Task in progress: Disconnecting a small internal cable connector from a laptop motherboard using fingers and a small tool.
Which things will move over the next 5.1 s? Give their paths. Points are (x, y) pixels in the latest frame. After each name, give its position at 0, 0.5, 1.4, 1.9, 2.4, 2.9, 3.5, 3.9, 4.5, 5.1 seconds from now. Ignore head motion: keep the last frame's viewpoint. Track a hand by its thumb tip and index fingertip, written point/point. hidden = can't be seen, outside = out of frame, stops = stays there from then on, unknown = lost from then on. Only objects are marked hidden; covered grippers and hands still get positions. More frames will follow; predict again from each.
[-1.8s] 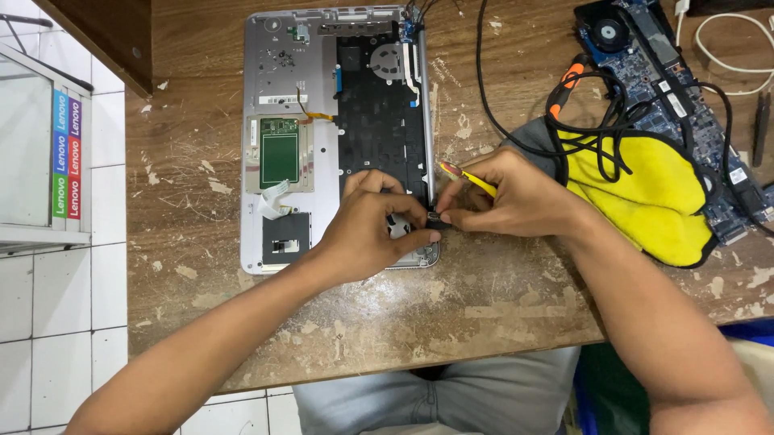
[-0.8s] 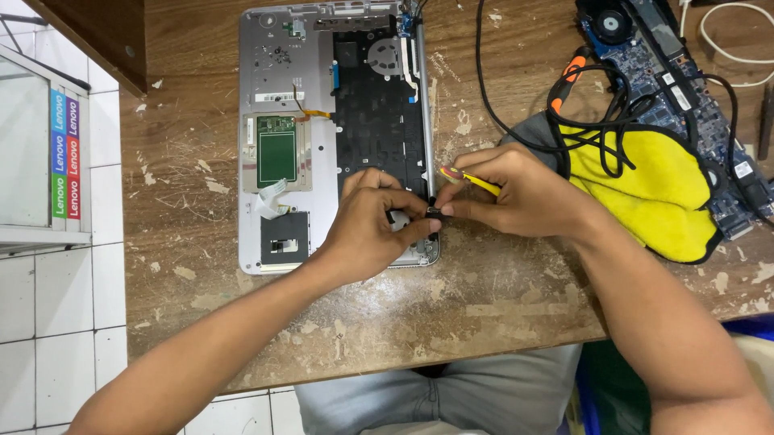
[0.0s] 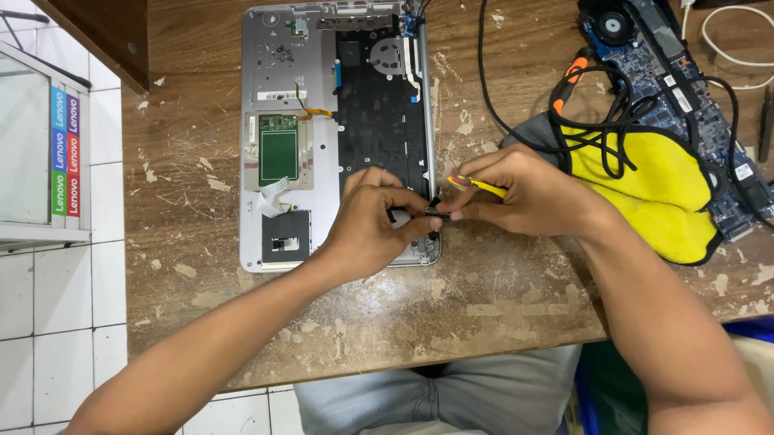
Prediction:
yellow toothbrush: (495, 190) (493, 192) (486, 189) (476, 184) (475, 182) (496, 175) (486, 208) (489, 203) (475, 205) (480, 203)
left hand: (431, 224)/(425, 217) (431, 222)/(426, 216) (431, 220)/(428, 214) (429, 218)/(426, 213) (424, 216)/(425, 211) (420, 218)/(421, 217) stops
right hand: (450, 216)/(444, 215) (451, 213)/(447, 216) (446, 215)/(446, 211) (444, 218)/(443, 212) (449, 221)/(445, 212) (448, 219)/(449, 196) (466, 214)/(444, 225) (464, 218)/(474, 214) (445, 214)/(454, 215) (454, 217)/(463, 210)

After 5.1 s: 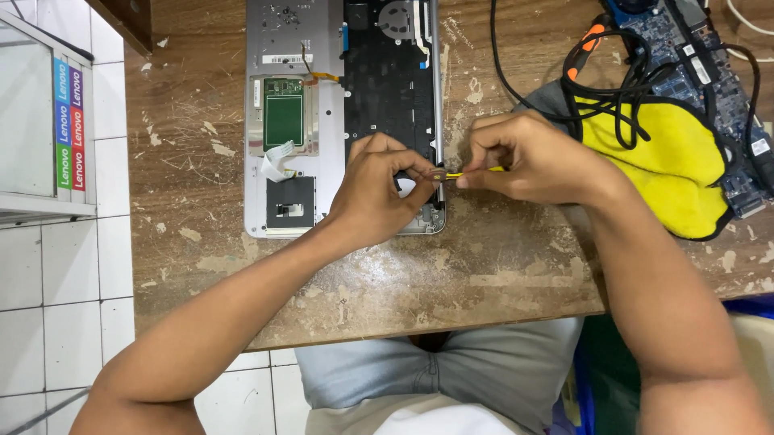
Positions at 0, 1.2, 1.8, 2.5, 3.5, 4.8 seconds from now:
right hand: (462, 184)/(471, 177) (447, 182)/(457, 175) (461, 185)/(470, 175) (450, 181)/(462, 174) (450, 184)/(463, 180) (465, 175)/(490, 174)

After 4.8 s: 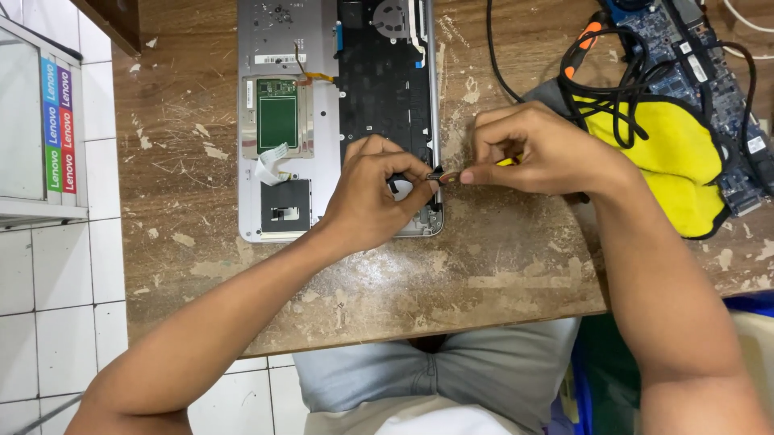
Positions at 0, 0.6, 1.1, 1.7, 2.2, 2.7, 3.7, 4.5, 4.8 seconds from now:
yellow toothbrush: (498, 163) (504, 163) (486, 165) (466, 170) (488, 163) (462, 171) (505, 158) (480, 168) (462, 173)
left hand: (422, 187)/(424, 186) (421, 186)/(426, 186) (420, 183)/(424, 185) (423, 187)/(427, 183) (425, 187)/(428, 185) (423, 187)/(428, 183) (444, 194)/(438, 178) (428, 191)/(432, 184) (426, 186)/(428, 180)
right hand: (462, 176)/(487, 175) (471, 177)/(494, 177) (451, 174)/(481, 175) (428, 179)/(466, 178) (457, 174)/(483, 167) (426, 182)/(457, 180) (474, 168)/(509, 161) (449, 178)/(470, 178) (429, 179)/(460, 178)

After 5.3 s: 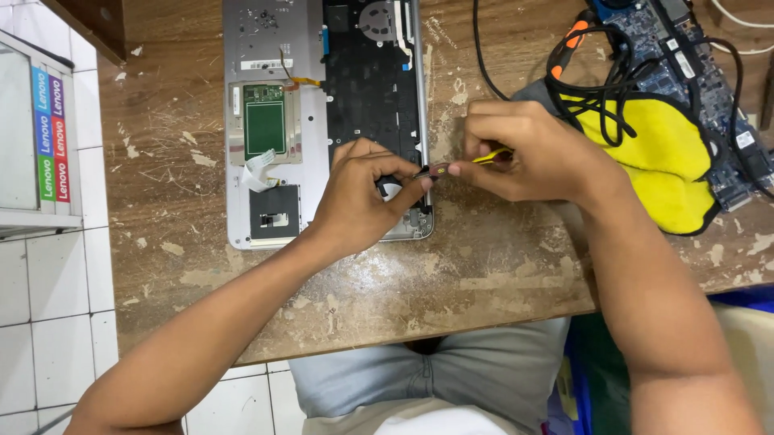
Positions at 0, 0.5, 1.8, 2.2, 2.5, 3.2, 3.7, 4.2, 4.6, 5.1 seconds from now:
yellow toothbrush: (484, 158) (494, 156) (489, 145) (494, 150) (494, 145) (492, 152) (488, 155) (488, 158) (481, 164) (476, 175)
small black cable connector: (424, 174) (429, 178) (429, 181) (428, 180) (428, 182) (431, 191) (431, 188) (432, 189) (429, 187) (426, 191)
left hand: (421, 185)/(418, 181) (420, 182)/(421, 183) (417, 184)/(425, 183) (419, 184)/(424, 184) (418, 185)/(426, 183) (424, 190)/(431, 186) (423, 186)/(429, 184) (424, 190)/(428, 189) (419, 195)/(422, 193) (417, 200)/(421, 197)
right hand: (453, 167)/(479, 160) (463, 163)/(485, 161) (454, 153)/(483, 155) (453, 160)/(490, 163) (455, 155)/(488, 160) (446, 169)/(479, 169) (443, 173)/(477, 173) (454, 176)/(481, 175) (450, 178)/(470, 177) (446, 192)/(465, 187)

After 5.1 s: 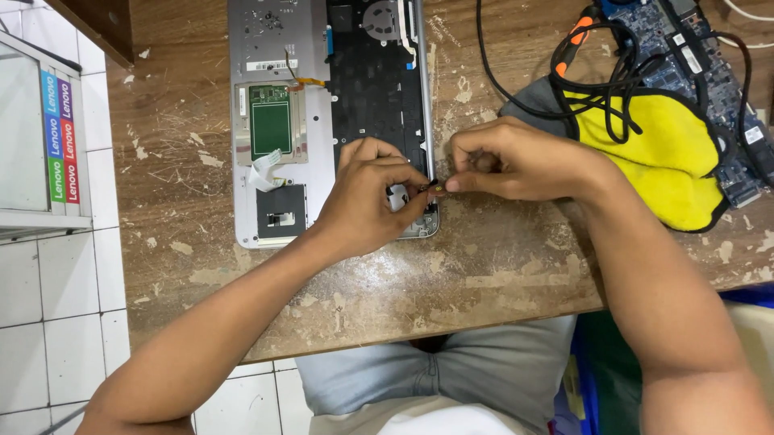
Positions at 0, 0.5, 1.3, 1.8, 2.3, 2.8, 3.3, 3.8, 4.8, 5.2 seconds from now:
yellow toothbrush: (483, 173) (482, 170) (473, 172) (506, 167) (479, 171) (483, 169) (481, 170) (482, 171) (474, 165) (482, 165)
small black cable connector: (432, 188) (432, 189) (429, 189) (433, 188) (431, 184) (433, 186) (429, 187) (428, 187) (417, 195) (420, 199)
left hand: (424, 198)/(427, 194) (422, 200)/(426, 196) (422, 200)/(425, 196) (433, 203)/(430, 192) (424, 197)/(424, 190) (424, 200)/(409, 176) (421, 199)/(404, 173) (422, 196)/(403, 172) (411, 205)/(403, 185) (416, 218)/(408, 182)
right hand: (452, 190)/(471, 184) (448, 178)/(466, 177) (439, 181)/(458, 182) (474, 186)/(507, 179) (438, 187)/(420, 173) (448, 185)/(436, 178) (440, 187)/(438, 188) (440, 189)/(441, 189) (445, 185)/(438, 187) (454, 179)/(439, 188)

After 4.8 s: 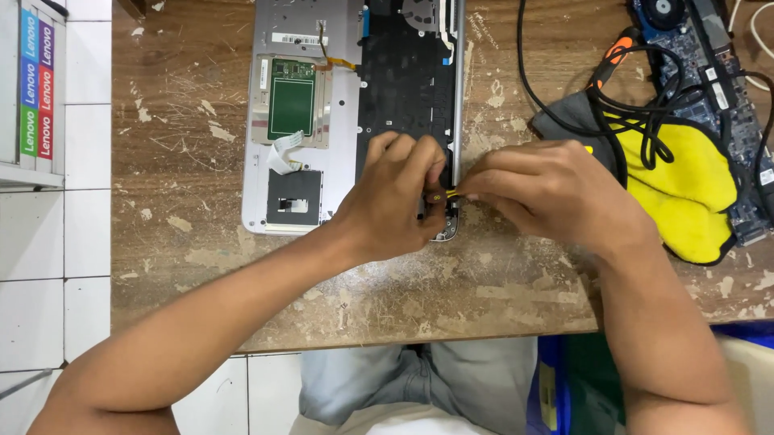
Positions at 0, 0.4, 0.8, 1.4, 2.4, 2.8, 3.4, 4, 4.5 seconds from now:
yellow toothbrush: (508, 174) (516, 175) (513, 174) (516, 169) (509, 167) (503, 176) (502, 171) (505, 161) (512, 189)
small black cable connector: (440, 197) (443, 202) (445, 201) (450, 197) (456, 185) (453, 185) (448, 184) (455, 184) (457, 188)
left hand: (431, 207)/(429, 185) (434, 220)/(435, 183) (439, 216)/(436, 184) (440, 211)/(431, 183) (446, 199)/(425, 172) (451, 197)/(429, 172) (450, 194)/(431, 174) (445, 199)/(448, 165) (446, 196)/(449, 188)
right hand: (475, 190)/(467, 192) (484, 186)/(468, 193) (481, 186)/(471, 192) (496, 174)/(494, 179) (468, 175)/(506, 177) (466, 192)/(498, 191) (468, 189)/(499, 186) (471, 170)/(487, 171) (462, 196)/(466, 188)

